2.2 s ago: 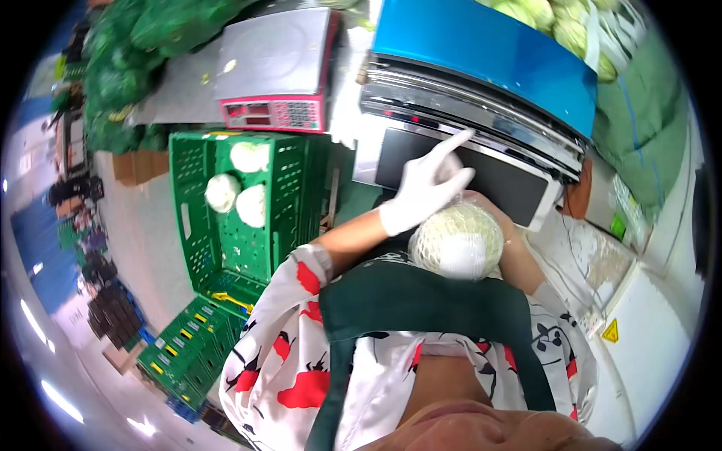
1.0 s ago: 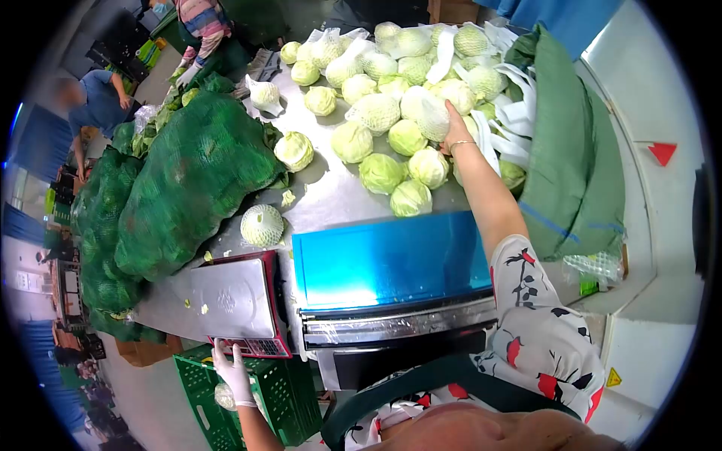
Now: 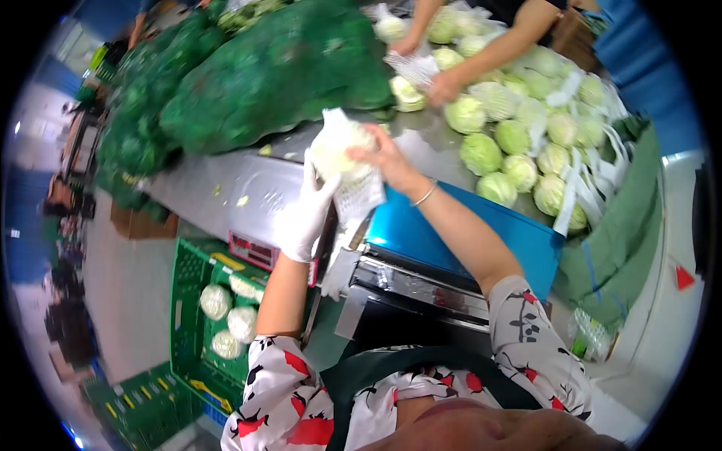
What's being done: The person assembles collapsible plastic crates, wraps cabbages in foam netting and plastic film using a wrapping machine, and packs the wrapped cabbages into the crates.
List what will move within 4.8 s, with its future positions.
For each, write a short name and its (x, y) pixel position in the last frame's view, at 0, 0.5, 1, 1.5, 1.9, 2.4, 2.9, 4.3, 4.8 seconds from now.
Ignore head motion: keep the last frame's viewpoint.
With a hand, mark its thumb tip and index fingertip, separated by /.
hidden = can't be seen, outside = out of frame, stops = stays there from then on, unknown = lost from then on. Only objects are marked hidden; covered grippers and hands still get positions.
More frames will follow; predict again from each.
cabbage in white foam net: (343, 152) (289, 196) (393, 199) (489, 262) (489, 262) (489, 256) (450, 369) (400, 386) (217, 332)
clear plastic wrapping film: hidden hidden hidden hidden (460, 329) (479, 280) (445, 331) hidden hidden
left hand: (331, 172)/(317, 150) (218, 219)/(211, 212) (389, 222)/(362, 194) (410, 276)/(398, 240) (408, 320)/(419, 309) (463, 285)/(481, 221) (434, 377)/(436, 345) (413, 361)/(431, 342) (195, 330)/(210, 317)
right hand: (356, 147)/(359, 128) (295, 170)/(322, 153) (400, 199)/(413, 184) (522, 297)/(538, 289) (515, 339)/(512, 332) (490, 294)/(512, 230) (469, 371)/(460, 356) (406, 365)/(398, 357) (498, 165)/(528, 144)

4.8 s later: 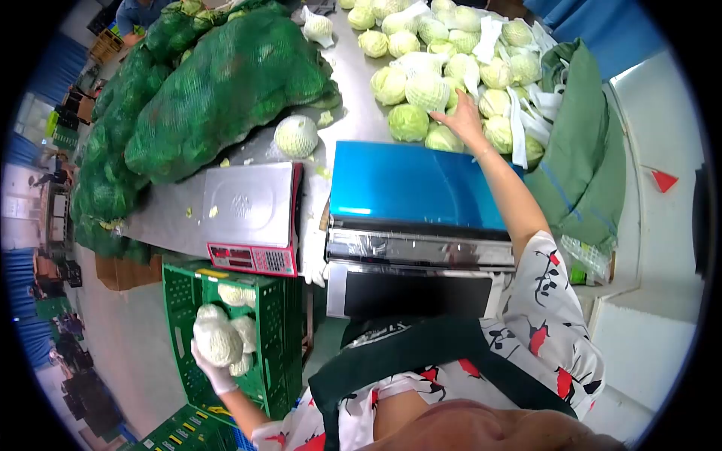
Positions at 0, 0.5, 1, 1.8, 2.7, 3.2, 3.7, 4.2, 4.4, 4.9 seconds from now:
cabbage in white foam net: (217, 341) (214, 360) (213, 375) stops
cabbage in white foam net: (428, 92) (422, 87) (447, 141) (444, 182) (423, 183) (427, 311) (412, 302) (419, 326) (427, 340) (289, 313)
clear plastic wrapping film: hidden hidden hidden (429, 249) (429, 219) (424, 274) (452, 309) hidden hidden hidden
left hand: (194, 341)/(206, 326) (218, 282)/(206, 271) (444, 161)/(420, 124) (371, 245)/(354, 218) (428, 211)/(411, 160) (421, 301)/(419, 312) (371, 317)/(377, 300) (394, 333)/(398, 325) (404, 306)/(405, 286) (293, 318)/(288, 298)
right hand: (434, 115)/(458, 90) (415, 97)/(432, 63) (451, 148)/(458, 110) (485, 248)/(498, 240) (447, 203)/(437, 165) (459, 293)/(436, 309) (473, 310)/(468, 316) (407, 329)/(405, 322) (410, 323)/(397, 320) (426, 241)/(426, 227)

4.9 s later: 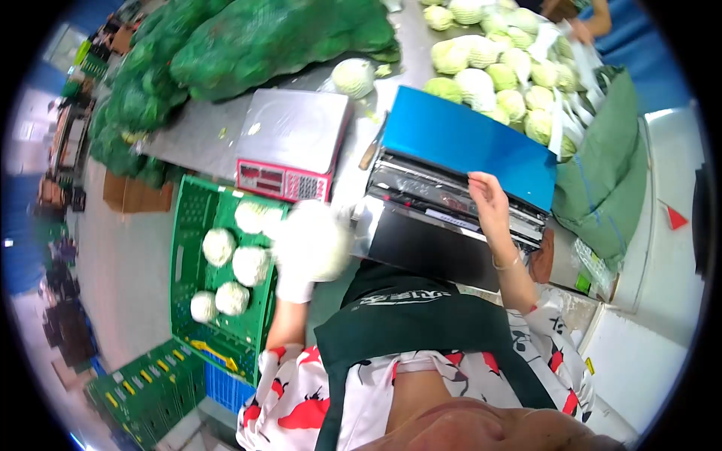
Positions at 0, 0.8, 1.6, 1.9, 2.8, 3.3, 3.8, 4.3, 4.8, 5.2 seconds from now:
cabbage in white foam net: (314, 240) (214, 209) stops
cabbage in white foam net: (475, 88) (478, 77) (508, 136) (505, 154) (505, 154) (496, 180) (449, 263) (424, 276) (422, 296) (382, 270)
clear plastic wrapping film: hidden hidden hidden hidden (519, 141) (486, 204) (423, 232) (463, 286) hidden hidden
left hand: (325, 238)/(323, 217) (354, 90)/(359, 88) (505, 157)/(502, 113) (482, 176)/(475, 123) (482, 170)/(485, 95) (487, 190)/(481, 161) (440, 241)/(438, 258) (386, 254)/(392, 259) (424, 247)/(427, 221) (353, 248)/(382, 238)
right hand: (472, 187)/(473, 174) (472, 67)/(466, 75) (514, 151)/(515, 127) (529, 181)/(542, 172) (540, 188)/(554, 141) (514, 189)/(501, 175) (479, 251)/(457, 255) (478, 284)/(477, 290) (419, 266)/(412, 259) (434, 248)/(438, 239)

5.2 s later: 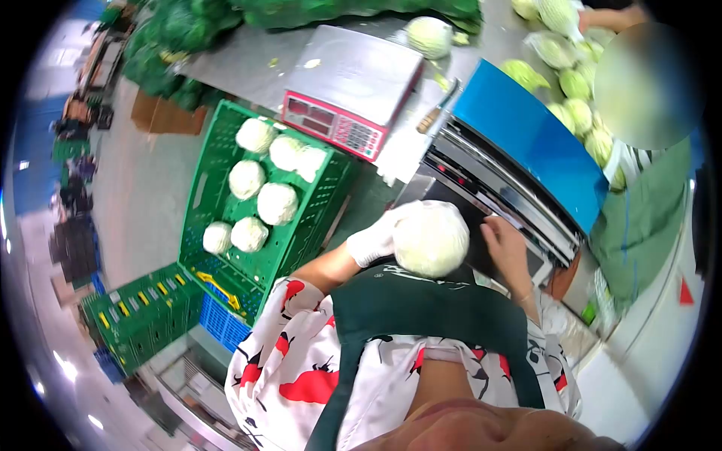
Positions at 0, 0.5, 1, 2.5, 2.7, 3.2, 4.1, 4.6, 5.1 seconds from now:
cabbage in white foam net: (430, 238) (221, 201) (219, 215) (219, 215) (219, 215) (219, 215) (219, 215) (219, 215) hidden
cabbage in white foam net: hidden (567, 164) (567, 164) (567, 164) (567, 164) (567, 164) (567, 164) (569, 163) (540, 246)
clear plastic wrapping film: hidden hidden hidden (513, 208) (544, 236) (533, 218) (538, 231) (553, 199) (524, 194)
left hand: (416, 206)/(441, 205) (214, 197)/(208, 191) (479, 37)/(468, 46) (471, 172)/(476, 140) (490, 200)/(503, 187) (471, 157)/(477, 145) (481, 204)/(485, 206) (552, 185)/(573, 119) (555, 237)/(543, 227)
right hand: (484, 229)/(488, 221) (516, 180)/(517, 170) (516, 34)/(523, 41) (560, 240)/(568, 236) (581, 277)/(583, 267) (580, 258)/(586, 254) (567, 281)/(564, 278) (567, 201)/(599, 152) (565, 258)/(536, 260)

